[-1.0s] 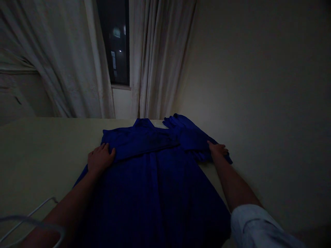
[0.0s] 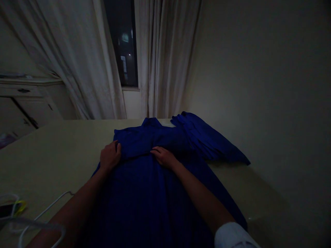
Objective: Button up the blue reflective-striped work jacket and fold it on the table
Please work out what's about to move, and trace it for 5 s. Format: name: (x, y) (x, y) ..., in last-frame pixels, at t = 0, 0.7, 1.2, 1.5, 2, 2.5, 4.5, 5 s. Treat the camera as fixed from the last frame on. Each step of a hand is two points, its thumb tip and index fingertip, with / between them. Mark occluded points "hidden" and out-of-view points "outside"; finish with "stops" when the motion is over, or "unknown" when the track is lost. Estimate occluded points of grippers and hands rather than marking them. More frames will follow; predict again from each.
blue work jacket with reflective stripes: (158, 180) (159, 179) (153, 180) (154, 173) (155, 169) (158, 178) (156, 164) (152, 164)
left hand: (119, 144)/(117, 142) (153, 132)/(154, 132) (118, 143)/(113, 136) (138, 129)/(136, 125) (149, 124)/(144, 123) (151, 141)/(152, 138) (74, 153)/(91, 144) (107, 162)/(105, 165)
right hand: (157, 157)/(150, 153) (154, 156)/(150, 152) (159, 148)/(160, 144) (157, 150)/(160, 148) (157, 151)/(160, 149) (161, 147)/(162, 141) (217, 120)/(213, 121) (201, 156)/(210, 153)

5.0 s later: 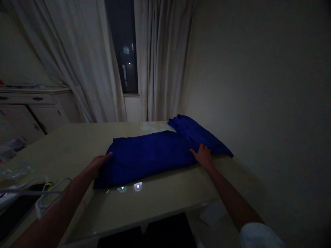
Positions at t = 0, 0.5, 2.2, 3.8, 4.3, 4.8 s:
blue work jacket with reflective stripes: (151, 156) (152, 194) (199, 142) (139, 136) (118, 131) (101, 128)
folded blue work trousers: (201, 136) (201, 136) (207, 136) (126, 155) (109, 145) (98, 139)
left hand: (114, 153)/(112, 157) (107, 177)/(105, 177) (189, 180)/(190, 172) (148, 142)/(148, 133) (109, 139)/(114, 136) (111, 133)/(112, 135)
right hand: (191, 149)/(199, 146) (209, 181)/(209, 173) (186, 144)/(193, 134) (172, 133)/(176, 128) (143, 133)/(147, 126) (155, 149)/(155, 139)

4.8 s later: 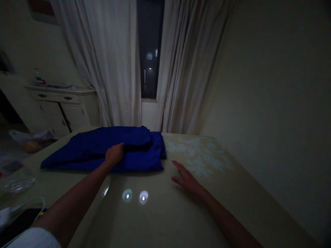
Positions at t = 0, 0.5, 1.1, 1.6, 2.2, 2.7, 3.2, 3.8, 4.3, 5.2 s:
blue work jacket with reflective stripes: (114, 139) (169, 197) (180, 228) (196, 217) (189, 234) (182, 227) (181, 215) (183, 213) (180, 207) (179, 197)
left hand: (124, 146)/(124, 148) (178, 214)/(179, 186) (143, 199)/(140, 190) (157, 171)/(152, 164) outside/(114, 227) (168, 209)/(169, 191) (167, 211)/(169, 194) (184, 165)/(184, 166) (143, 140)/(142, 138) (173, 145)/(170, 142)
right hand: (173, 179)/(173, 162) (219, 176)/(209, 180) (228, 176)/(230, 162) (248, 175)/(250, 160) (307, 232)/(271, 208) (174, 176)/(176, 167) (226, 159)/(225, 159) (260, 192)/(264, 190) (258, 191)/(261, 192) (259, 192)/(262, 193)

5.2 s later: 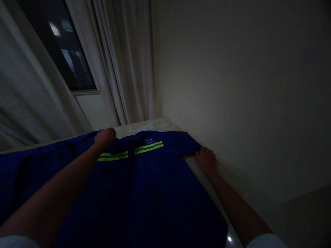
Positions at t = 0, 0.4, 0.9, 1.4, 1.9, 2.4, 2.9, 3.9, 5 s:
blue work jacket with reflective stripes: (132, 193) (131, 191) (131, 191) (132, 192) (136, 188) (133, 188) (127, 195) (121, 225) (116, 230)
left hand: (118, 139)/(116, 136) (115, 145)/(116, 144) (127, 146)/(126, 148) (129, 145)/(129, 146) (128, 143)/(129, 144) (125, 145)/(129, 142) (133, 146)/(131, 142) (135, 207)/(132, 187) (143, 226)/(145, 200)
right hand: (199, 151)/(201, 150) (199, 150)/(201, 150) (199, 151)/(201, 151) (199, 150)/(201, 150) (146, 146)/(145, 142) (131, 144)/(132, 144) (137, 219)/(138, 219) outside outside

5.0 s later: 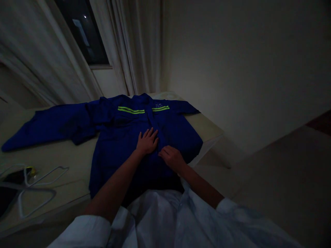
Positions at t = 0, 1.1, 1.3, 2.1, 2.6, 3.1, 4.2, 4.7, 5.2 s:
blue work jacket with reflective stripes: (145, 138) (148, 139) (147, 139) (146, 126) (147, 132) (146, 132) stops
left hand: (158, 140)/(158, 132) (152, 166)/(160, 156) (157, 174)/(161, 160) (141, 125)/(137, 120) (159, 168)/(158, 155) (157, 162)/(160, 161) (156, 162)/(159, 162) (156, 165)/(161, 162) (157, 172)/(162, 170)
right hand: (159, 156)/(160, 159) (166, 185)/(168, 188) (174, 175)/(172, 172) (153, 123)/(156, 117) (161, 167)/(160, 154) (167, 157)/(164, 156) (165, 160)/(162, 160) (163, 163)/(163, 164) (162, 166)/(163, 167)

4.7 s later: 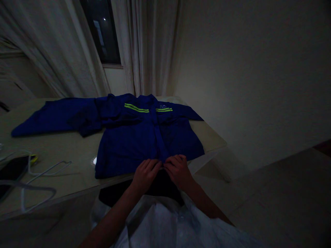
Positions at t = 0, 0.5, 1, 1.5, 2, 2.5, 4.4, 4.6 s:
blue work jacket with reflective stripes: (150, 134) (149, 135) (150, 138) (150, 139) (149, 144) (150, 148) (151, 144) (151, 145)
left hand: (156, 167)/(162, 164) (157, 175)/(162, 173) (161, 178)/(165, 176) (165, 187)/(169, 183) (168, 193)/(171, 188) unknown
right hand: (163, 166)/(163, 167) (162, 169)/(163, 170) (163, 170)/(164, 168) (164, 163)/(165, 162) (156, 122)/(156, 122) (153, 111)/(154, 110) (166, 195)/(160, 187) (166, 195)/(160, 188)

